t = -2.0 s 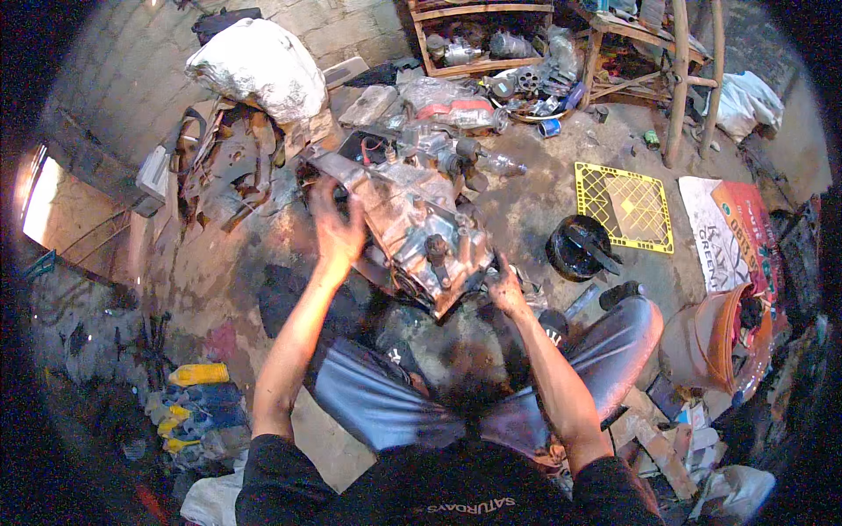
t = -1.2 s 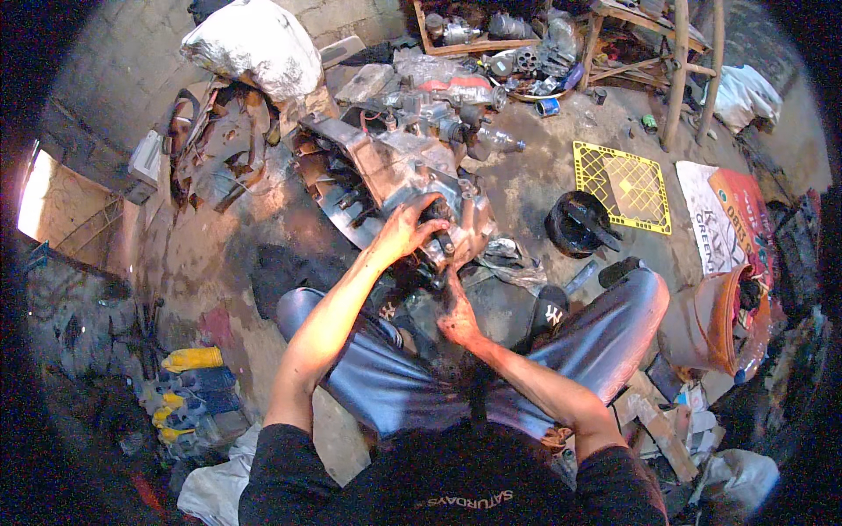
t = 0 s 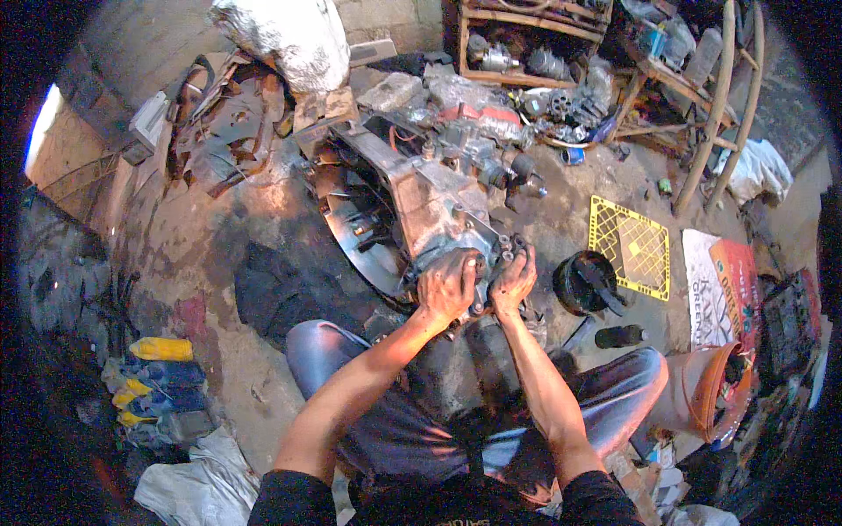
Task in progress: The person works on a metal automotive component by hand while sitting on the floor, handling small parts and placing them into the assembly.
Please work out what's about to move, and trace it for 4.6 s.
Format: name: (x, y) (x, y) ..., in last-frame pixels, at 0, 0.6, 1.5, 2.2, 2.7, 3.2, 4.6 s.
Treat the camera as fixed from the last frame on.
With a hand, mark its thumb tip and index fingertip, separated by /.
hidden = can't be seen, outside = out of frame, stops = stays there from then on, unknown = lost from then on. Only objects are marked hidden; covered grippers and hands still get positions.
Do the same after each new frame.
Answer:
black bowl: (584, 283) (584, 283) (570, 285) (530, 341) (466, 355) (476, 347) (494, 329)
long-handled scrub brush: (600, 288) (600, 288) (582, 295) (536, 358) (476, 369) (489, 360) (570, 317)
dirty grey rag: (529, 320) (529, 320) (529, 320) (529, 320) (508, 313) (566, 285) (573, 279)
left hand: (470, 261)/(472, 255) (571, 322)/(574, 316) (547, 298)/(538, 303) (493, 345)/(482, 340) (430, 366)/(418, 354) (437, 358)/(425, 359) (499, 359)/(494, 354)
right hand: (508, 256)/(519, 246) (626, 275)/(630, 278) (631, 336)/(633, 330) (614, 331)/(617, 314) (525, 340)/(521, 333) (590, 288)/(589, 282) (577, 324)/(581, 325)

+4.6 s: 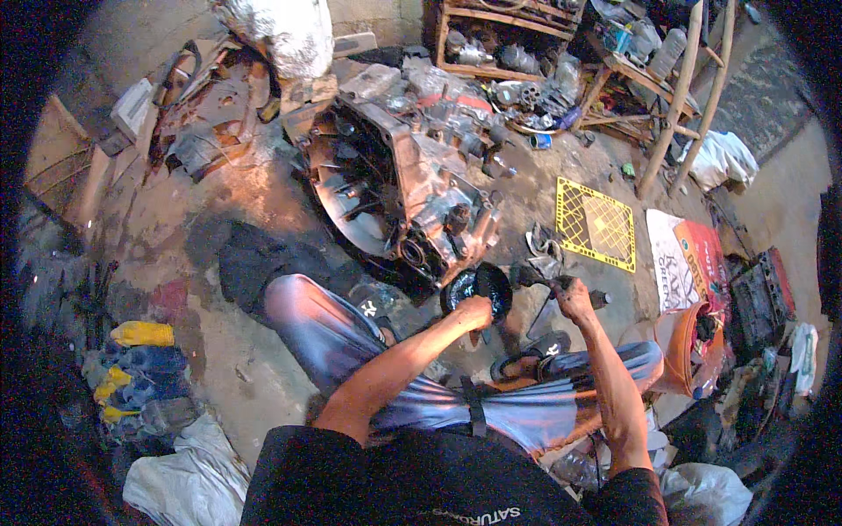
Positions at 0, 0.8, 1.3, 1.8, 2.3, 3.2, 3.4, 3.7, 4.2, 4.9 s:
long-handled scrub brush: (546, 279) (558, 262) (558, 276) (553, 261) (554, 284) (462, 204) (455, 210) (450, 243) (455, 234) (459, 255)
left hand: (484, 321)/(478, 317) (504, 259)/(499, 252) (459, 230)/(456, 225) (409, 211)/(405, 207) (409, 206)/(401, 206) (413, 207)/(407, 201) stops
right hand: (553, 284)/(557, 286) (577, 266)/(568, 273) (558, 271)/(557, 271) (573, 270)/(568, 274) (575, 264)/(562, 270) (456, 207)/(460, 200) (456, 220)/(456, 213) (451, 252)/(449, 231) (457, 254)/(456, 230) (465, 265)/(463, 249)

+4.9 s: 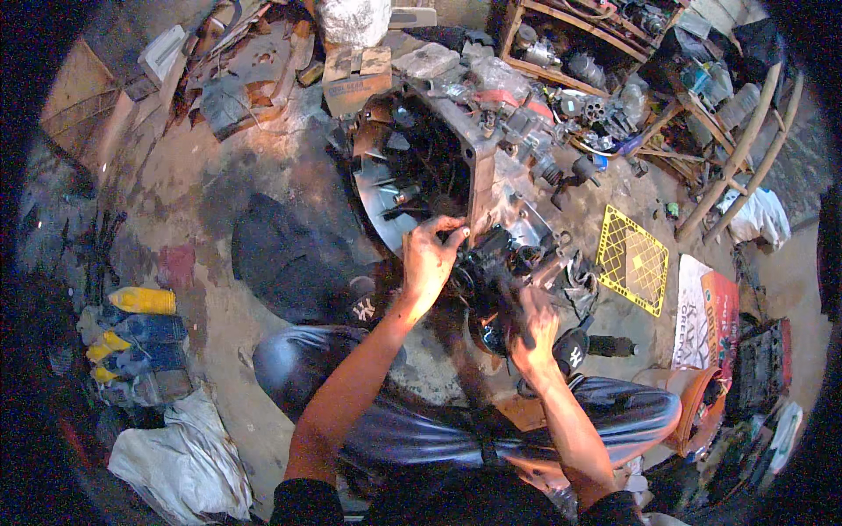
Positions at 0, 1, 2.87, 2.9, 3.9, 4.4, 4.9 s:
long-handled scrub brush: (509, 297) (521, 311) (526, 332) (529, 329) (513, 330) (535, 321) (539, 307)
left hand: (464, 229)/(460, 221) (458, 228)/(454, 219) (488, 308)/(495, 286) (487, 309)/(494, 287) (474, 310)/(492, 293) (480, 312)/(492, 296) (484, 317)/(495, 298)
right hand: (512, 306)/(514, 288) (509, 314)/(519, 309) (508, 320)/(515, 315) (509, 321)/(516, 315) (500, 325)/(504, 323) (521, 312)/(528, 310) (526, 297)/(528, 295)

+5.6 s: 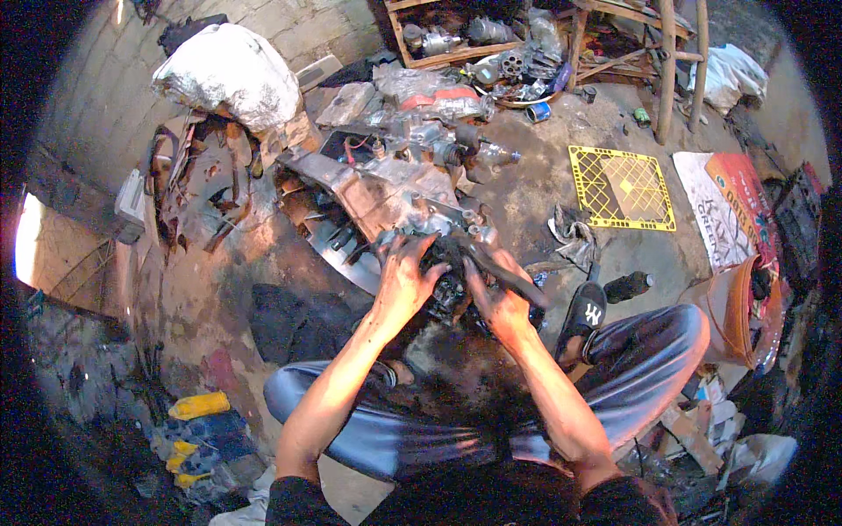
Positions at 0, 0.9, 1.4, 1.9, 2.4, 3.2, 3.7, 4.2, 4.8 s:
black bowl: (518, 302) (518, 302) (518, 302) (518, 302) (509, 303) (470, 327) stops
long-handled scrub brush: (497, 272) (492, 277) (505, 321) (499, 319) (516, 295) (538, 300) (524, 287) (514, 313) (510, 305)
left hand: (446, 268)/(434, 237) (426, 279)/(425, 258) (453, 308)/(444, 285) (450, 315)/(443, 299) (450, 311)/(444, 303) (454, 312)/(451, 308) (447, 310)/(441, 289) (447, 310)/(446, 293) (443, 311)/(446, 300)
right hand: (471, 268)/(477, 259) (477, 283)/(482, 274) (482, 305)/(496, 302) (476, 305)/(490, 304) (497, 300)/(514, 283) (516, 308)/(528, 307) (503, 278)/(511, 268) (483, 303)/(492, 288) (480, 297)/(489, 285)

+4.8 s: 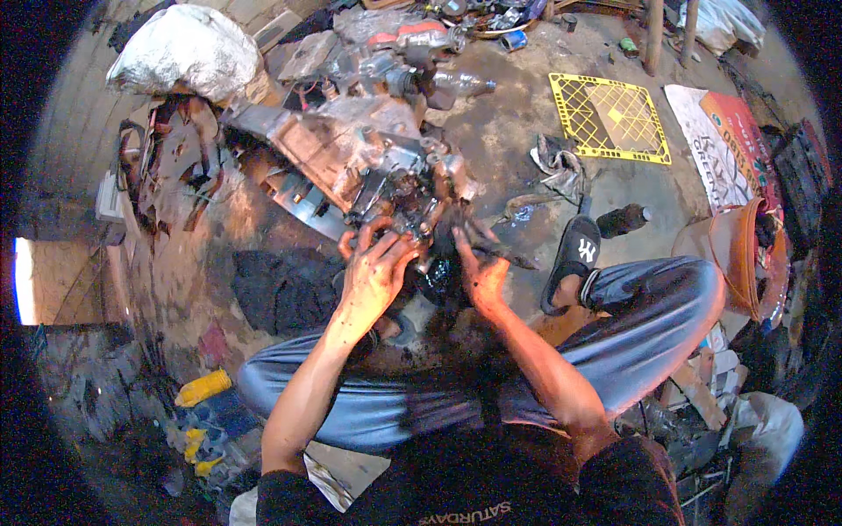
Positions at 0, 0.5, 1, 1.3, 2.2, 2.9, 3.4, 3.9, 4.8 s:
long-handled scrub brush: (489, 243) (491, 240) (496, 212) (482, 246) (479, 248) (452, 290) (467, 276) (467, 266) (486, 255)
left hand: (412, 256)/(413, 244) (410, 256)/(411, 245) (408, 258)/(408, 251) (410, 259)/(404, 242) (417, 263)/(387, 193) (411, 263)/(387, 225) (414, 263)/(390, 227) (413, 261)/(389, 225) (417, 262)/(419, 250)
right hand: (455, 237)/(465, 223) (454, 230)/(461, 215) (468, 213)/(478, 210) (449, 250)/(455, 238) (457, 246)/(460, 230) (428, 278)/(434, 259) (435, 259)/(443, 241) (433, 264)/(441, 247) (458, 253)/(465, 240)

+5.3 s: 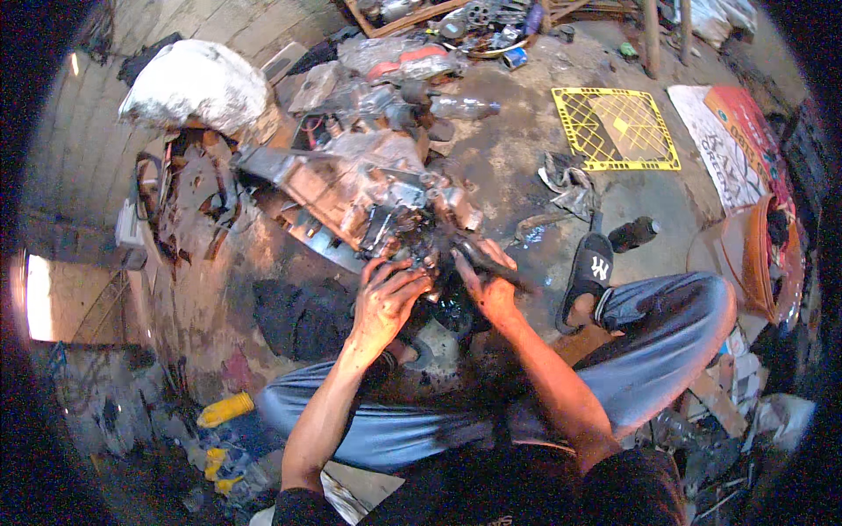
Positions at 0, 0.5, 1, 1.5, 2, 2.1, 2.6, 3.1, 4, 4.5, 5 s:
long-handled scrub brush: (489, 264) (476, 259) (459, 188) (387, 210) (414, 246) (438, 285) (434, 275) (422, 267) (418, 278) (427, 276) (409, 262)
left hand: (422, 294)/(426, 283) (391, 262)/(369, 228) (407, 255)/(382, 218) (383, 259)/(359, 247) (378, 246)/(368, 236) (380, 248)/(370, 238) (394, 249)/(379, 241) (388, 251)/(371, 243) (389, 248)/(375, 242) stops
right hand: (464, 262)/(469, 252) (429, 265)/(434, 240) (417, 206)/(442, 183) (391, 229)/(370, 197) (413, 266)/(393, 244) (425, 278)/(408, 256) (434, 288)/(413, 249) (419, 274)/(406, 241) (412, 273)/(403, 243) (421, 272)/(403, 246) (409, 270)/(392, 239)

